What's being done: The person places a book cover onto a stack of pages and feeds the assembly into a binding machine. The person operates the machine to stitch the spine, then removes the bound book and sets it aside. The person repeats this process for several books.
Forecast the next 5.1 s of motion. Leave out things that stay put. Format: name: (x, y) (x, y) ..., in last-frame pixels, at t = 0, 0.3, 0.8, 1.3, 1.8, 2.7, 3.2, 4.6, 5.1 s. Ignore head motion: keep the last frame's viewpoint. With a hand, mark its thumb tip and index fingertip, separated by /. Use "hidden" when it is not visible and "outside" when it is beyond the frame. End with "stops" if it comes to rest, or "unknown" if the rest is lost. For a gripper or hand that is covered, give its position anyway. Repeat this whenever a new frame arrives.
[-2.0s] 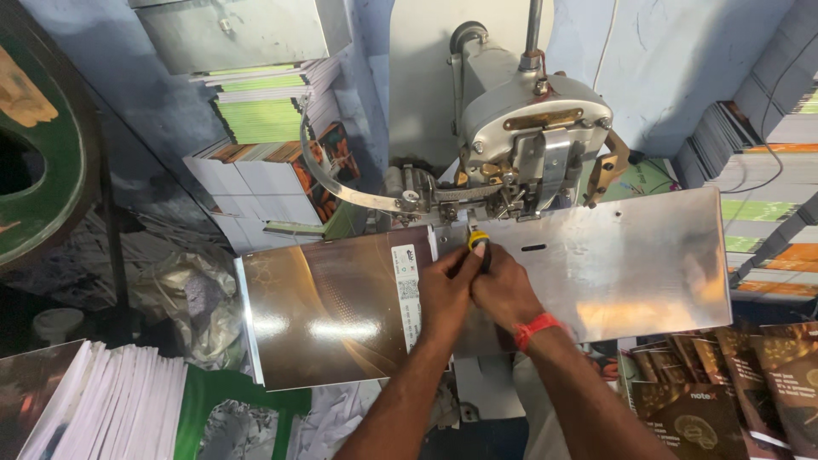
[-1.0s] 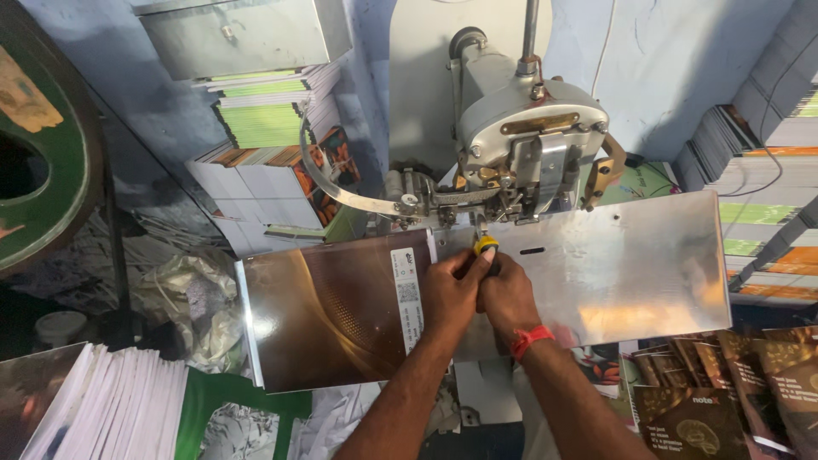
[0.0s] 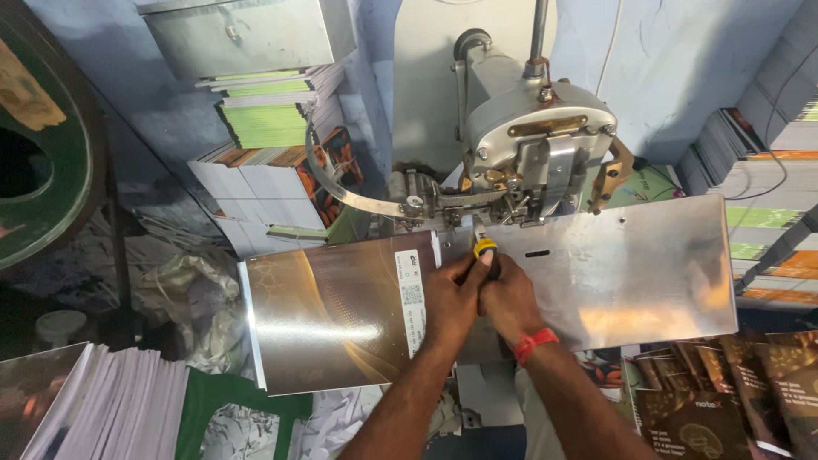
yellow and black pliers: (484, 249) (485, 249) (486, 252) (486, 244) (486, 247) (484, 246) (492, 246) (505, 285) (528, 253)
left hand: (488, 258)/(488, 263) (489, 257)/(486, 254) (488, 261)/(482, 253) (488, 253)/(483, 253) (488, 255)/(485, 258) (486, 256)/(482, 251) (494, 254)/(490, 255) (496, 295)/(498, 280) (514, 289)/(512, 283)
right hand: (487, 278)/(478, 265) (488, 275)/(481, 261) (487, 274)/(484, 263) (489, 264)/(485, 254) (489, 262)/(487, 258) (487, 268)/(487, 252) (489, 271)/(485, 265) (518, 340)/(499, 314) (530, 294)/(526, 286)

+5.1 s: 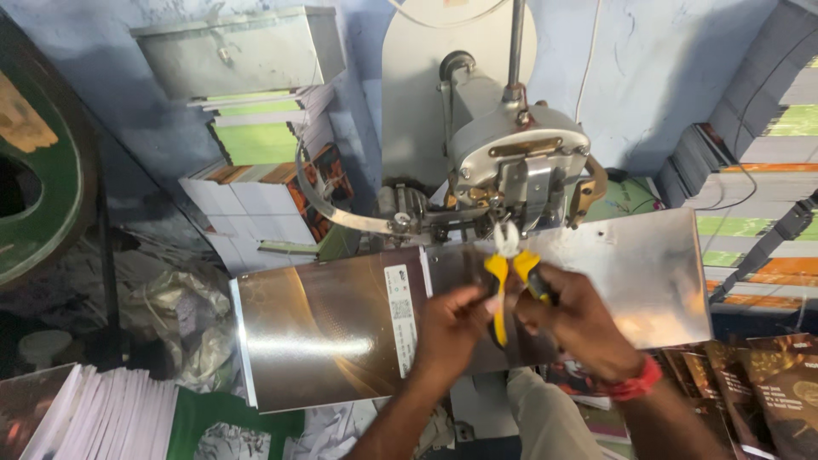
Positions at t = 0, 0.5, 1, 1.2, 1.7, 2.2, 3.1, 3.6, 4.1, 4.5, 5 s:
yellow and black pliers: (511, 268) (541, 72) (511, 103) stops
left hand: (498, 303)/(497, 297) (499, 104)/(488, 85) (474, 118)/(477, 97) (448, 177)/(449, 159) (455, 254)/(459, 250) (463, 254)/(460, 245) (468, 265)/(460, 250) (496, 284)/(503, 278) (499, 251)/(503, 237) (493, 252)/(491, 249) (502, 319)/(513, 319)
right hand: (513, 308)/(509, 301) (553, 88)/(548, 52) (546, 114)/(523, 81) (551, 110)/(524, 78) (562, 104)/(543, 70) (565, 105)/(547, 72) (563, 108)/(544, 76) (557, 102)/(543, 75) (560, 102)/(541, 65) (563, 102)/(542, 66) (557, 106)/(539, 60)

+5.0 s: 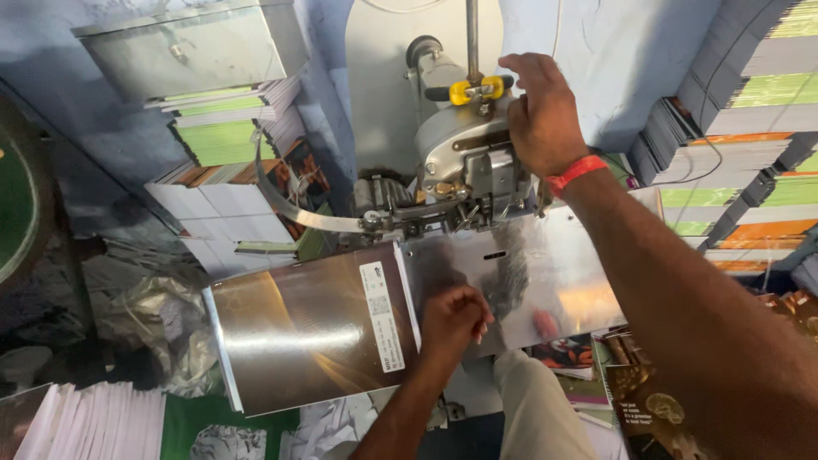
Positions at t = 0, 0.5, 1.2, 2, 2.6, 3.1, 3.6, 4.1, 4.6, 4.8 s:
brown glossy notebook: (313, 330) (313, 330) (313, 330) (317, 332) (313, 332) (331, 326) (481, 297) (555, 280) (570, 275) (568, 276)
left hand: (479, 305)/(489, 305) (462, 318)/(472, 317) (463, 333)/(474, 331) (259, 282)/(261, 266) (218, 273)/(211, 260) (238, 257)/(226, 252) (379, 259)/(372, 236) (444, 251)/(441, 224) (460, 246)/(450, 225) (456, 247)/(449, 225)
right hand: (517, 93)/(496, 48) (555, 203)/(551, 201) (493, 207)/(502, 204) (490, 277)/(480, 256) (473, 285)/(461, 261) (531, 274)/(523, 250) (531, 234)/(534, 215) (523, 235)/(516, 207) (540, 228)/(539, 217) (536, 229)/(524, 208)

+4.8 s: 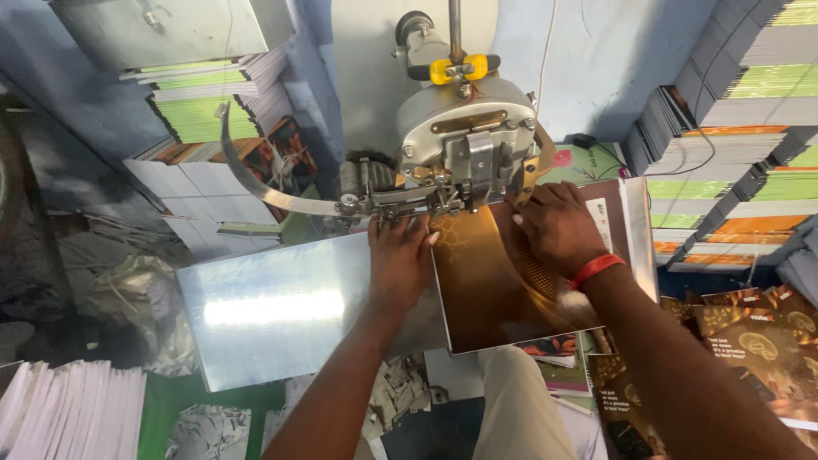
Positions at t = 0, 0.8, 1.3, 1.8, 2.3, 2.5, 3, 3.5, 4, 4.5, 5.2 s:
brown glossy notebook: (542, 264) (544, 266) (547, 265) (546, 268) (587, 264) (616, 235) (482, 264) (459, 305) (461, 304) (458, 319) (588, 311)
left hand: (434, 233)/(428, 210) (433, 249)/(419, 210) (444, 244)/(435, 209) (446, 254)/(435, 212) (423, 259)/(424, 234) (424, 267)/(419, 238) (373, 279)/(385, 239) (269, 301)/(294, 285) (253, 307)/(282, 279) (353, 309)/(399, 283) (524, 281)/(513, 252)
right hand: (517, 216)/(506, 195) (493, 251)/(497, 196) (487, 219)/(494, 200) (489, 245)/(497, 203) (572, 234)/(566, 205) (625, 231)/(632, 218) (573, 210)/(559, 203) (487, 266)/(457, 265) (504, 253)/(473, 257) (547, 237)/(516, 246) (667, 303)/(653, 245)

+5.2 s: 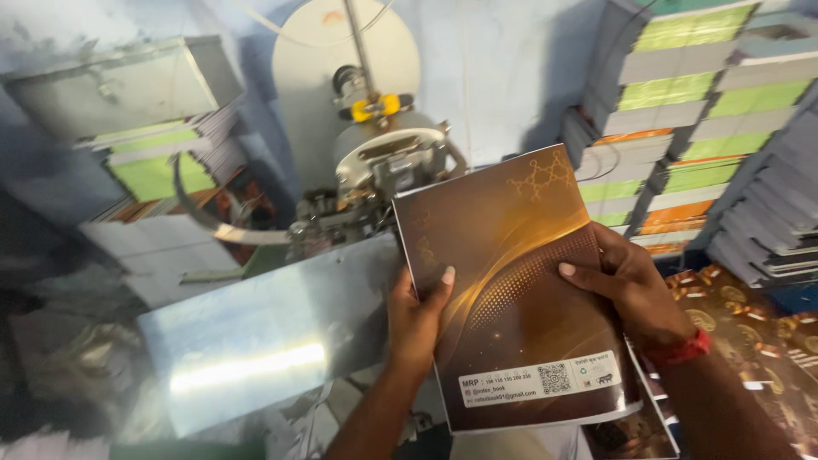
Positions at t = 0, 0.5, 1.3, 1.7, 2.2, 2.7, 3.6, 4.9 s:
brown glossy notebook: (514, 291) (599, 191) (608, 292) (687, 249) (732, 258) (740, 307) hidden hidden
left hand: (451, 270)/(443, 250) (611, 267)/(606, 241) (552, 263)/(558, 252) (532, 272)/(528, 249) (548, 288)/(549, 267) (557, 285)/(551, 261) (497, 292)/(495, 263) (152, 411)/(145, 382)
right hand: (561, 268)/(548, 225) (611, 257)/(627, 218) (648, 248)/(649, 238) (767, 208)/(768, 189) (811, 209)/(809, 199) (781, 199)/outside (597, 229)/(609, 200) (221, 379)/(212, 355)

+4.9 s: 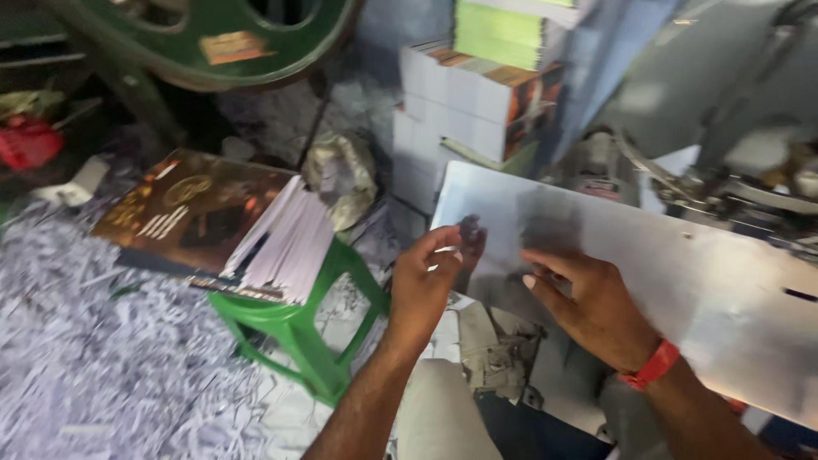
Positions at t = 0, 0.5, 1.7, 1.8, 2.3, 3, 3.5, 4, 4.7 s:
brown glossy notebook: (194, 211) (173, 210) (276, 251) (295, 251) (414, 273) (565, 274) (594, 280) (575, 217) (530, 184)
left hand: (452, 261)/(454, 232) (274, 239)/(243, 201) (359, 304)/(355, 305) (384, 315)/(368, 315) (437, 243)/(429, 187) (547, 268)/(558, 235) (474, 241)/(476, 234) (426, 199)/(425, 201) (379, 160)/(371, 164)
right hand: (531, 282)/(528, 252) (474, 291)/(469, 262) (343, 244)/(332, 240) (361, 262)/(350, 255) (482, 298)/(474, 278) (619, 318)/(610, 297) (652, 330)/(643, 314) (652, 322)/(646, 286) (612, 259)/(593, 253)

